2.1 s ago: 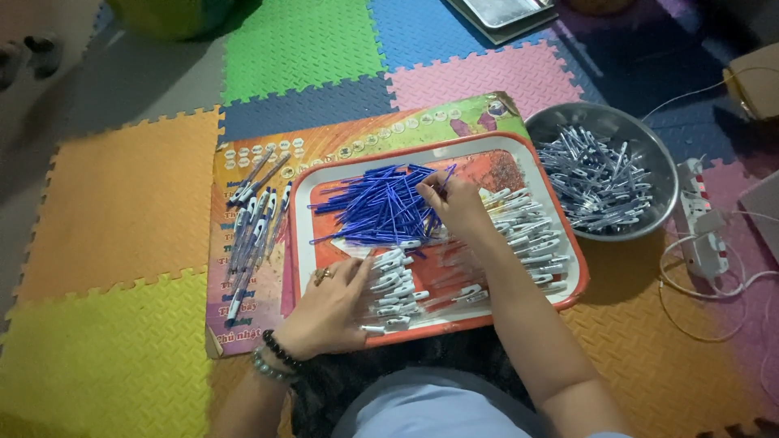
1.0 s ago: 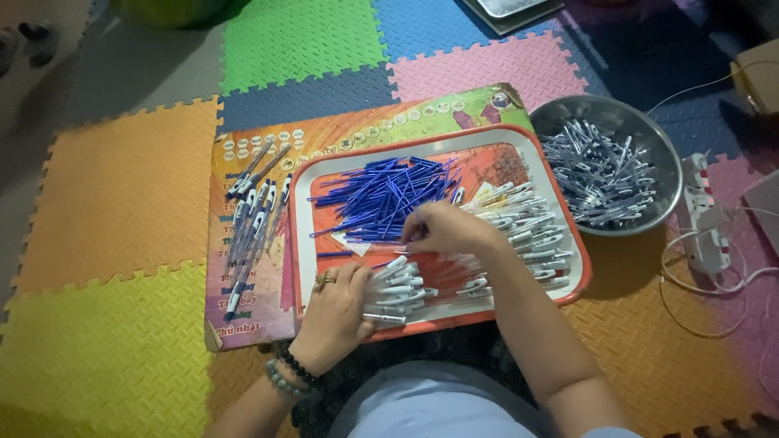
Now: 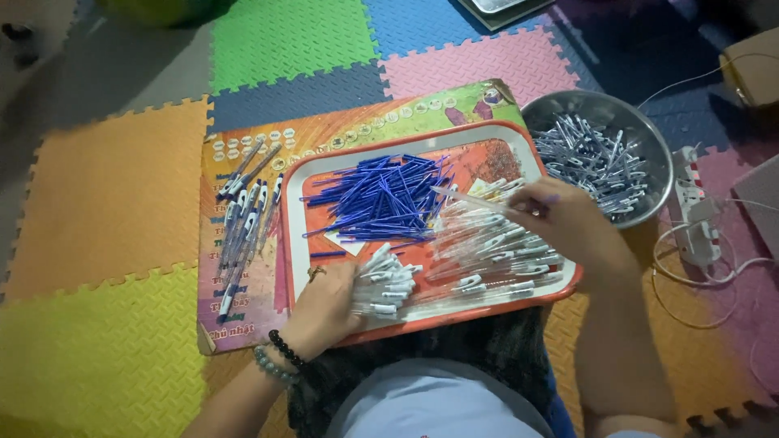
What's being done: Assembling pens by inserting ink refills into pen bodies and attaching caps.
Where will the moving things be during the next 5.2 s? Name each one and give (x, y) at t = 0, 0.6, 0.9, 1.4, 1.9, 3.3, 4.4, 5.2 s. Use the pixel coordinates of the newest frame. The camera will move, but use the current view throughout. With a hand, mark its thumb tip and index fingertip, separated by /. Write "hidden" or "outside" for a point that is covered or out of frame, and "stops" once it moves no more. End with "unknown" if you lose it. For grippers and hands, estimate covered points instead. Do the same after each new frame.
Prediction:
blue ink refill: (545, 202) (566, 259) (567, 261) (570, 261) (580, 265) (590, 232) (419, 157) (331, 234)
bunch of clear and white pen barrels: (377, 286) (385, 281) (399, 269) (506, 230) (514, 228) (508, 207) (491, 216) (491, 216)
clear pen barrel with white clip: (478, 202) (515, 251) hidden hidden hidden hidden hidden hidden
left hand: (352, 315)/(358, 274) (358, 301)/(361, 273) (385, 293)/(377, 261) (486, 263)/(487, 217) (491, 266)/(492, 203) (516, 292)/(508, 210) (274, 206)/(258, 208) (269, 206)/(262, 206)
right hand: (511, 222)/(510, 207) (546, 269)/(543, 260) (545, 273)/(539, 257) (538, 265)/(540, 248) (546, 270)/(549, 258) (566, 254)/(564, 240) (395, 184)/(395, 176) (340, 238)/(336, 231)

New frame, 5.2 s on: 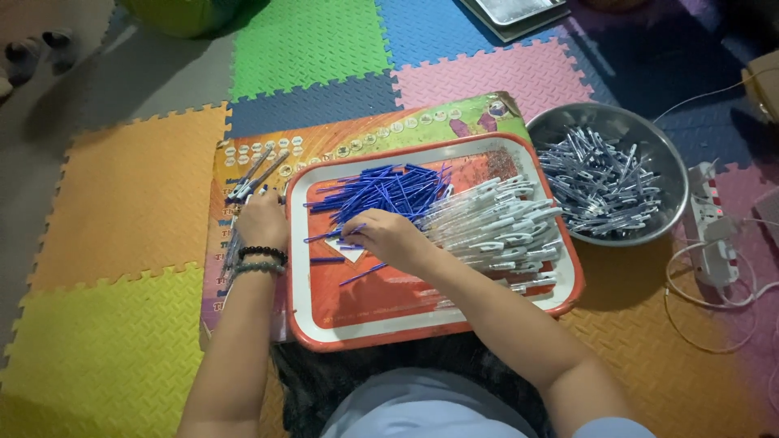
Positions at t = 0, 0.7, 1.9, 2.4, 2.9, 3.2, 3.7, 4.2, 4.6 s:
blue ink refill: (338, 234) (421, 177) (402, 189) (432, 173) (436, 171) (462, 159) (500, 150) (443, 171) (420, 195)
clear pen with white clip: (259, 213) (375, 209) (383, 216) (388, 224) (392, 233) (396, 241) (391, 238) (388, 236) (375, 213)
left hand: (283, 206)/(276, 206) (373, 201)/(372, 188) (374, 206)/(369, 190) (382, 212)/(381, 193) (389, 223)/(391, 202) (394, 229)/(399, 210) (391, 224)/(397, 203) (387, 220)/(390, 194) (365, 206)/(372, 203)
right hand: (347, 237)/(344, 230) (388, 188)/(391, 180) (382, 208)/(387, 199) (403, 184)/(400, 176) (399, 177)/(401, 186) (427, 154)/(427, 162) (481, 140)/(482, 149) (410, 183)/(405, 193) (392, 195)/(391, 207)

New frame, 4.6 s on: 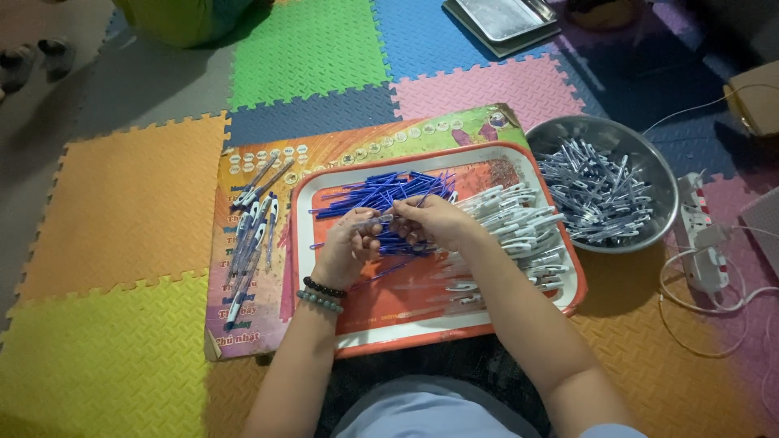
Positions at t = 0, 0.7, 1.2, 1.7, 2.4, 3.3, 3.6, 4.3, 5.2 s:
blue ink refill: (421, 202) (407, 198) (403, 200) (417, 194) (512, 144) (501, 144) (504, 142) (412, 187) (409, 195)
clear pen with white clip: (375, 220) (372, 242) (368, 245) (363, 243) (361, 223) (366, 227) stops
clear pen with white clip: hidden hidden hidden hidden hidden hidden (267, 209) (388, 224) (387, 225)
left hand: (368, 213)/(374, 210) (369, 223)/(379, 203) (374, 229)/(379, 211) (371, 226)/(378, 214) (362, 222)/(372, 214) (279, 226)/(269, 221) (287, 202)/(282, 199) (389, 219)/(381, 191) (387, 219)/(375, 191)
right hand: (394, 202)/(393, 214) (399, 204)/(406, 196) (411, 179)/(409, 190) (437, 168)/(430, 177) (511, 138)/(505, 140) (491, 146)/(482, 154) (496, 140)/(483, 156) (397, 200)/(402, 192) (391, 207)/(398, 201)

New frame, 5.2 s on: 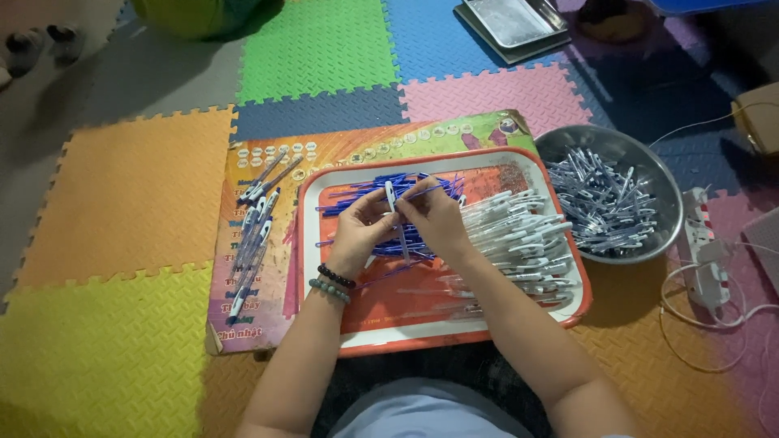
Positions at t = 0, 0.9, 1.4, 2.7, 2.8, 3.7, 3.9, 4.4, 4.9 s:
blue ink refill: (420, 192) (452, 178) (479, 169) (434, 202) (434, 201) (483, 177) (468, 180) (435, 175) (522, 146)
clear pen with white clip: (397, 221) (406, 235) (403, 248) (380, 198) (378, 197) (363, 194) (366, 196) (368, 197) (388, 204)
left hand: (396, 216)/(385, 188) (410, 229)/(412, 204) (404, 239)/(410, 207) (378, 210)/(382, 192) (378, 201)/(381, 191) (354, 191)/(365, 184) (360, 193)/(369, 185) (359, 194)/(369, 187) (377, 201)/(388, 193)
right hand: (402, 204)/(409, 198) (416, 184)/(419, 193) (455, 159)/(450, 167) (409, 195)/(411, 209) (409, 195)/(411, 207) (460, 160)/(456, 168) (440, 166)/(435, 169) (421, 185)/(420, 183) (500, 146)/(503, 151)

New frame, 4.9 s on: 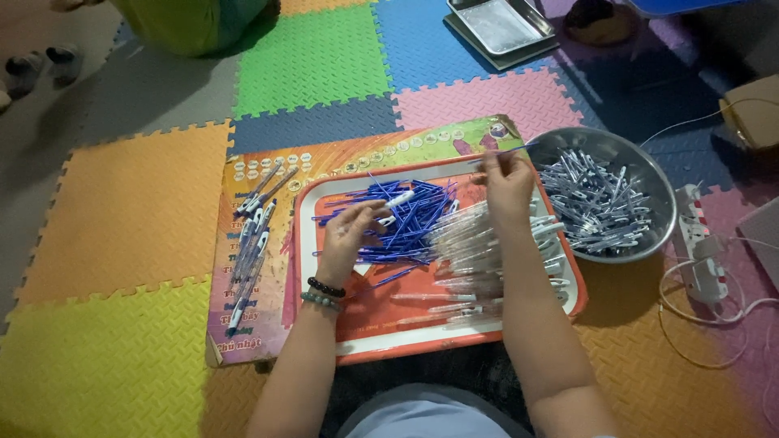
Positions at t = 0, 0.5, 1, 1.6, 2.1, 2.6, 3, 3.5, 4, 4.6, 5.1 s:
blue ink refill: (509, 151) (525, 150) (516, 145) (497, 144) (471, 142) (441, 165) (438, 173) (404, 212) (430, 187) (426, 194) (421, 199)
clear pen with white clip: (379, 212) (365, 293) (372, 313) stops
clear pen with white clip: (241, 298) (241, 298) (241, 298) (241, 289) (247, 286) (380, 197) (394, 222) (364, 206) (393, 225) stops
left hand: (367, 208)/(379, 200) (362, 304)/(376, 285) (355, 319)/(358, 277) (265, 282)/(258, 276) (269, 277)/(267, 269) (387, 206)/(375, 177) (398, 225)/(398, 207) (350, 194)/(337, 191) (394, 224)/(385, 193) stops
right hand: (488, 152)/(491, 156) (512, 160)/(515, 155) (499, 157)/(501, 152) (483, 158)/(482, 153) (457, 162)/(452, 166) (417, 185)/(420, 187) (411, 188)/(415, 186) (392, 218)/(400, 217) (403, 198)/(407, 196) (397, 210)/(404, 203) (395, 212)/(403, 206)

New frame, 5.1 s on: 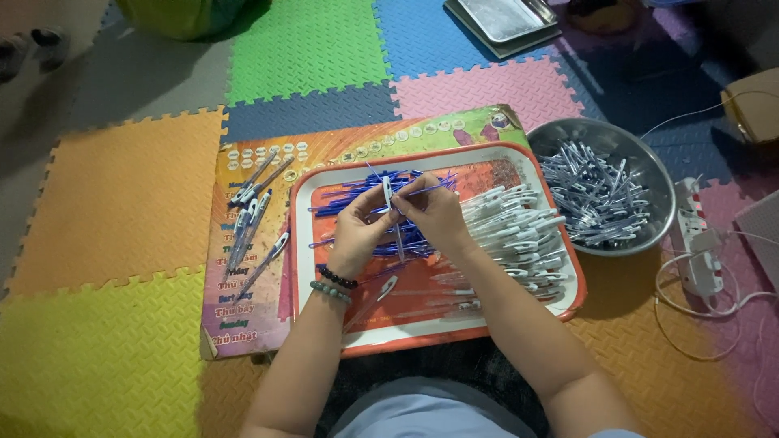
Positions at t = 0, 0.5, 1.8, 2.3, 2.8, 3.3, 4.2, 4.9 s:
blue ink refill: (422, 190) (393, 189) (463, 176) (454, 176) (437, 182) (416, 183) (390, 192) (426, 185)
clear pen with white clip: (393, 215) (393, 216) (401, 245) (391, 238) (383, 232) (387, 232) (366, 225) (379, 237)
left hand: (396, 211)/(384, 184) (397, 212)/(383, 185) (407, 243)/(411, 209) (394, 232)/(395, 191) (385, 219)/(380, 186) (390, 220)/(385, 182) (374, 206)/(380, 203) (385, 222)/(403, 200)
right hand: (396, 202)/(404, 196) (395, 207)/(396, 202) (433, 168)/(428, 173) (422, 179)/(421, 184) (404, 194)/(413, 202) (415, 181)/(405, 183) (408, 196)/(403, 193) (444, 165)/(436, 168)

